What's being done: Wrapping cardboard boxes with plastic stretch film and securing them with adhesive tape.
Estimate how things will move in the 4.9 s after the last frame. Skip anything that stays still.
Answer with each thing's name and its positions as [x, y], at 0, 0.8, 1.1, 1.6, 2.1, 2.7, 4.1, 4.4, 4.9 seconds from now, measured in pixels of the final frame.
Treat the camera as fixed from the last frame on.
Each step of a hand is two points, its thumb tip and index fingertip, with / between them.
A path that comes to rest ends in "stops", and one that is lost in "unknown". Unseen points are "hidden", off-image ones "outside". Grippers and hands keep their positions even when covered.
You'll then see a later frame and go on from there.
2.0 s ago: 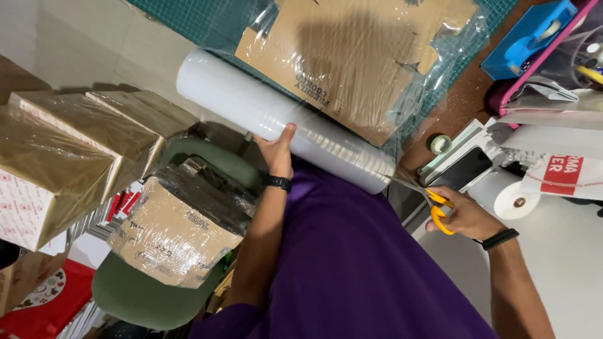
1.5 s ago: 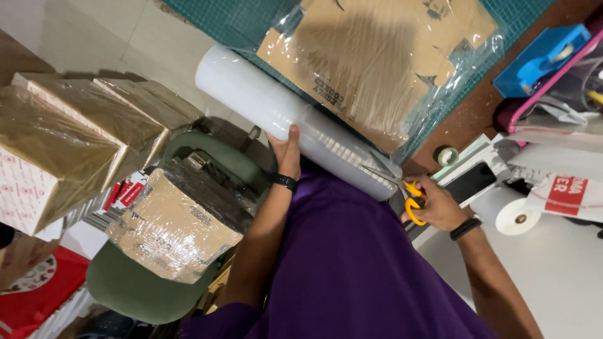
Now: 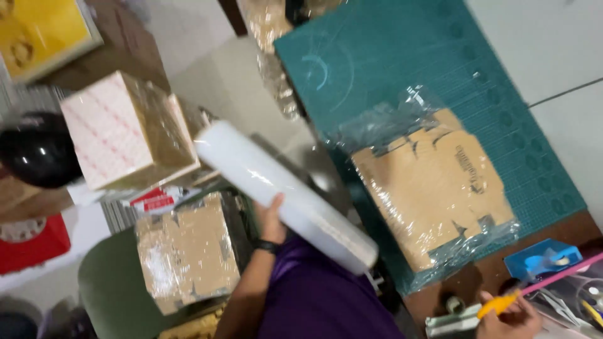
stretch film roll: [285, 196] outside outside outside [574, 99] stops
orange-handled scissors: [509, 299] [498, 286] [413, 310] [339, 308] [432, 293] [446, 266] [451, 278] stops
film-wrapped stack of flat cardboard boxes: [432, 191] [432, 191] [432, 191] [432, 191] [432, 191] [432, 182] [405, 195] stops
left hand: [282, 195]/[269, 186] outside [602, 40]/outside outside [542, 116]/[594, 63] [372, 208]/[366, 207] [412, 111]/[401, 124] [417, 114]/[405, 124] [418, 114]/[405, 118]
right hand: [484, 296]/[524, 298] [486, 266]/[517, 286] [403, 285]/[420, 311] [338, 287]/[343, 313] [427, 292]/[444, 301] [449, 267]/[450, 268] [486, 235]/[474, 234] [472, 230]/[466, 230] [477, 226]/[463, 234]

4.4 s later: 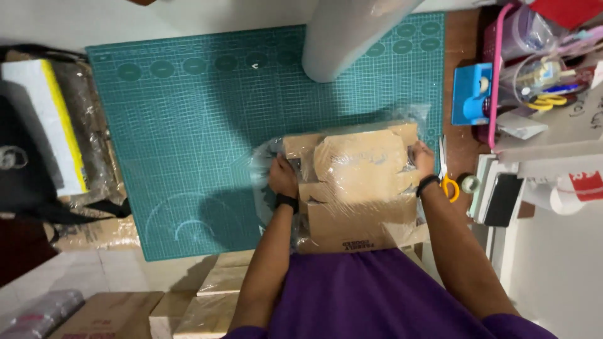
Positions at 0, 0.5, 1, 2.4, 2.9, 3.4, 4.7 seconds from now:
film-wrapped stack of flat cardboard boxes: [353, 188] [348, 180] [353, 181] [360, 188] [359, 193] [299, 201] [164, 222]
left hand: [280, 154]/[285, 166] [280, 153]/[279, 160] [267, 183]/[259, 179] [289, 183]/[294, 185] [317, 201]/[292, 194] [247, 212]/[238, 222] [193, 207]/[157, 193]
right hand: [414, 143]/[411, 143] [412, 132]/[412, 142] [426, 153]/[429, 153] [436, 184]/[442, 178] [410, 170]/[392, 172] [358, 182]/[350, 176] [400, 176]/[413, 167]

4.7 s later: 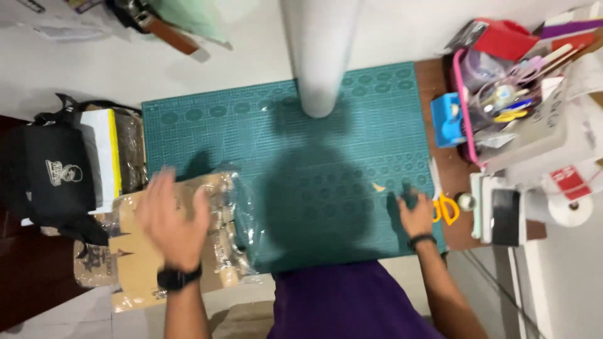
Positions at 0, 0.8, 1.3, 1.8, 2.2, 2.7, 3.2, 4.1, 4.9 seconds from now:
stretch film roll: [322, 47] [274, 151] [280, 222] [273, 235] [305, 256] [353, 237] [353, 238] [361, 244] [371, 239]
orange-handled scissors: [441, 200] [441, 200] [441, 200] [441, 200] [441, 200] [441, 200] [435, 188] [446, 190] [446, 190]
small cardboard scrap: [379, 187] [379, 187] [379, 185] [401, 177] [423, 169] [455, 157] stops
left hand: [201, 185]/[176, 172] [333, 191]/[298, 209] [319, 289]/[302, 300] [315, 301]/[286, 301] [304, 317]/[292, 323] [305, 246]/[277, 246] [303, 257]/[270, 243] [305, 264]/[299, 247] [299, 243]/[299, 242]
right hand: [398, 199]/[411, 190] [419, 208]/[421, 200] [380, 200]/[375, 188] [415, 182]/[414, 171] [417, 175]/[391, 174] [463, 202]/[454, 202] [430, 193]/[438, 185] [444, 244]/[441, 225] [449, 234]/[446, 221]

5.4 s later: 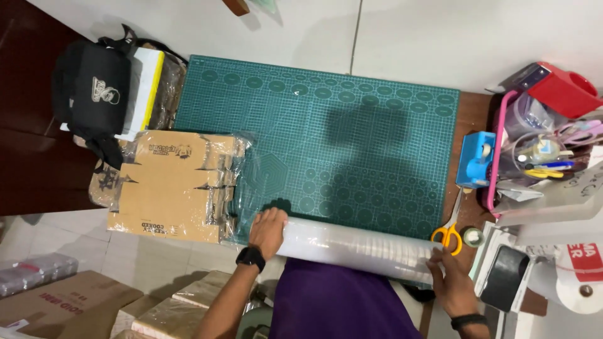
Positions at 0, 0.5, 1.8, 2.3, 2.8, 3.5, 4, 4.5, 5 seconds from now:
stretch film roll: [358, 250] [340, 244] [370, 100] [370, 100] [370, 100] [370, 100] [370, 100] [369, 149] [361, 167]
left hand: [275, 225]/[283, 225] [269, 215]/[270, 213] unknown
right hand: [431, 262]/[433, 254] [421, 254]/[419, 252] unknown

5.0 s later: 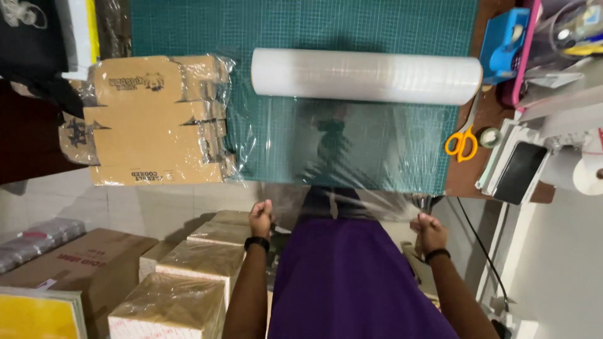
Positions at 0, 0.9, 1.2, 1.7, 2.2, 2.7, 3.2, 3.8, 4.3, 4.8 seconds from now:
stretch film roll: [366, 76] [359, 98] [364, 33] outside outside outside stops
orange-handled scissors: [464, 137] [465, 134] [465, 122] [467, 123] [464, 55] [456, 59] stops
film-wrapped stack of flat cardboard boxes: [158, 121] [158, 121] [158, 121] [158, 121] [158, 121] [158, 121] [158, 121] [165, 120] [191, 125] [183, 150]
left hand: [268, 200]/[268, 203] [331, 141]/[324, 116] [350, 23]/outside [375, 2]/outside outside [317, 136]/[311, 117] [265, 196]/[262, 185] [134, 176]/[143, 161] [209, 193]/[206, 185] [178, 205]/[184, 191]
right hand: [421, 214]/[420, 218] [455, 152]/[470, 143] [449, 138]/[465, 125] [448, 138]/[471, 130] [446, 77]/[466, 54] [425, 97]/[438, 82] [395, 135]/[400, 122] [152, 42]/[151, 34] [98, 58]/[131, 68] [145, 92]/[142, 71]

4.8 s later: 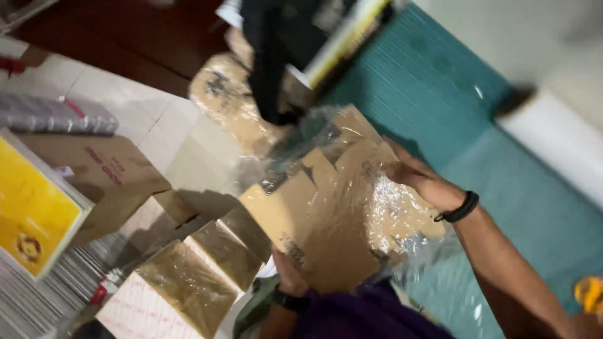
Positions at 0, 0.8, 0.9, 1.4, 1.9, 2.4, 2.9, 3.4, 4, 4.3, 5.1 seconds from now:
film-wrapped stack of flat cardboard boxes: [339, 207] [526, 321] [520, 313] [512, 299] stops
left hand: [283, 236]/[295, 226] [475, 248]/[480, 256] [470, 243]/[476, 252] [339, 254]/[344, 252] [350, 259]/[350, 237] [339, 279]/[333, 273] [338, 316]/[330, 306] outside outside outside outside
right hand: [392, 177]/[386, 144] outside outside outside outside outside outside outside outside outside outside

